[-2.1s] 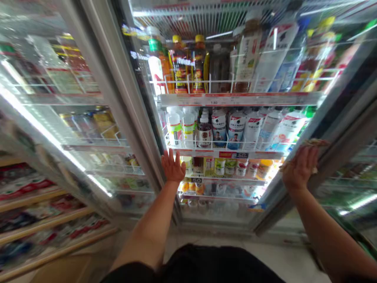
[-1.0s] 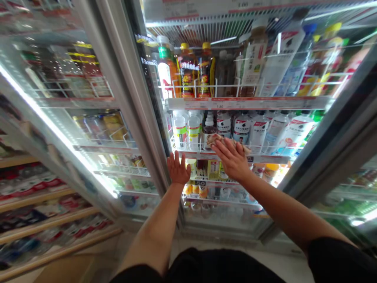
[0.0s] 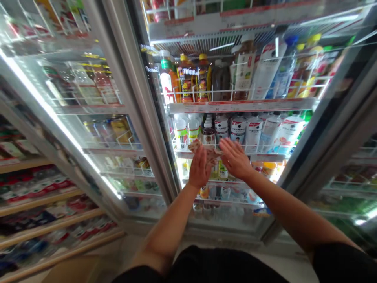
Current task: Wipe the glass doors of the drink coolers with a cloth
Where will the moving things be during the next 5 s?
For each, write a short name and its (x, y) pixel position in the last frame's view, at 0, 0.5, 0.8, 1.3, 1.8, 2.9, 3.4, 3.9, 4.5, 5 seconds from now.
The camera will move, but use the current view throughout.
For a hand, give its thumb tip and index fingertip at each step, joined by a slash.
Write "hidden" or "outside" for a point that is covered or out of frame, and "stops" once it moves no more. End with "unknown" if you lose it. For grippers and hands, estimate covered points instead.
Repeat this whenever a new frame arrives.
patterned beige cloth: (204, 153) (181, 149) (179, 170) (181, 175) (183, 176) (203, 155) (187, 149) (175, 150) (182, 147) (200, 151)
left hand: (209, 165)/(206, 151) (189, 160)/(186, 148) (190, 174)/(183, 164) (190, 180)/(184, 170) (192, 182)/(187, 172) (207, 166)/(210, 155) (196, 160)/(192, 147) (185, 160)/(180, 148) (193, 159)/(188, 147) (208, 165)/(208, 152)
right hand: (224, 157)/(219, 143) (255, 146)/(264, 130) (256, 146)/(265, 131) (256, 146)/(265, 132) (257, 146)/(266, 133) (257, 146)/(265, 133) (257, 147)/(265, 133) (257, 147)/(263, 132) (251, 152)/(262, 137) (254, 153)/(264, 138)

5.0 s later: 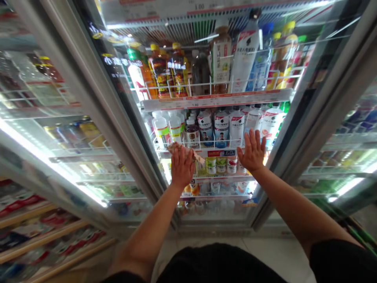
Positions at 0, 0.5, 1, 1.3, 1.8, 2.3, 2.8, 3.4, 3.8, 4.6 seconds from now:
patterned beige cloth: (184, 152) (188, 151) (197, 162) (186, 182) (170, 182) (188, 180) (205, 163) (202, 137) (207, 136) (181, 122)
left hand: (193, 165)/(191, 152) (198, 165)/(199, 153) (197, 173)/(207, 167) (190, 188)/(197, 182) (179, 186)/(176, 175) (193, 188)/(196, 179) (210, 174)/(216, 164) (211, 151)/(214, 137) (215, 152)/(220, 138) (195, 139)/(192, 122)

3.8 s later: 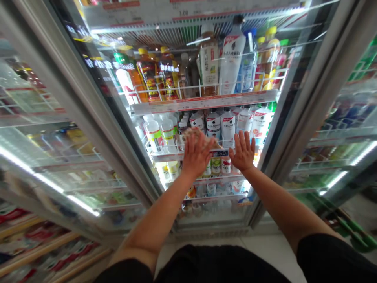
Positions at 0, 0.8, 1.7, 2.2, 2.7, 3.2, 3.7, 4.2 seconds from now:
patterned beige cloth: (199, 138) (172, 125) (179, 166) (171, 173) (168, 181) (185, 179) (199, 168) (199, 159)
left hand: (208, 153)/(211, 140) (187, 141)/(182, 125) (188, 173)/(185, 161) (182, 178)/(178, 167) (179, 183)/(171, 172) (190, 186)/(191, 175) (203, 180)/(208, 171) (206, 171)/(211, 160)

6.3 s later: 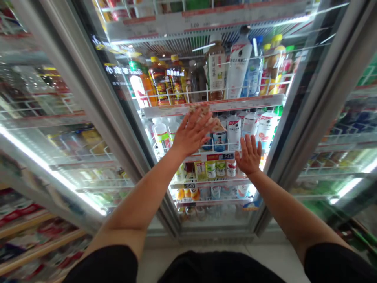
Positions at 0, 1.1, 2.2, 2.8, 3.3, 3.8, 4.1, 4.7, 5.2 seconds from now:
patterned beige cloth: (204, 117) (145, 109) (149, 141) (165, 174) (178, 158) (186, 145) (179, 147) (190, 141) (183, 136)
left hand: (208, 137)/(215, 121) (166, 126)/(156, 107) (166, 152)/(155, 138) (177, 182)/(169, 170) (188, 169)/(185, 156) (179, 155)/(176, 144) (183, 156)/(177, 145) (186, 150)/(190, 139) (183, 143)/(188, 134)

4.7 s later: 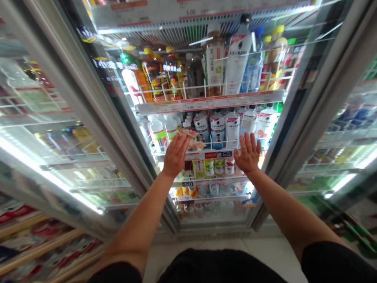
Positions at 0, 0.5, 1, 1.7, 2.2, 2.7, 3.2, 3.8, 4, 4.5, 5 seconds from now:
patterned beige cloth: (187, 139) (180, 135) (177, 130) (189, 116) (202, 134) (202, 135) (230, 114) (212, 90) (188, 86) (175, 109) (177, 104)
left hand: (183, 148)/(188, 138) (179, 142)/(185, 132) (190, 146)/(189, 128) (202, 134)/(202, 113) (203, 150)/(217, 138) (202, 145)/(216, 135) (233, 123)/(247, 111) (213, 106)/(224, 87) (195, 101)/(198, 82) (181, 120)/(184, 103) (182, 117)/(185, 98)
right hand: (235, 150)/(238, 136) (235, 150)/(239, 136) (235, 150)/(239, 136) (235, 150)/(239, 136) (238, 148)/(240, 135) (248, 136)/(253, 121) stops

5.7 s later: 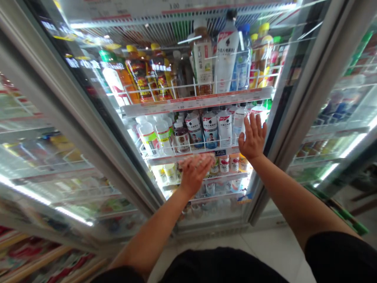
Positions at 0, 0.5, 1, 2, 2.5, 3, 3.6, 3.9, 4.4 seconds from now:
patterned beige cloth: (199, 161) (181, 159) (170, 146) (172, 108) (180, 120) (186, 130) (180, 151) (149, 137) (155, 164)
left hand: (202, 169)/(214, 161) (189, 165)/(192, 156) (175, 157)/(180, 145) (186, 121)/(186, 100) unknown

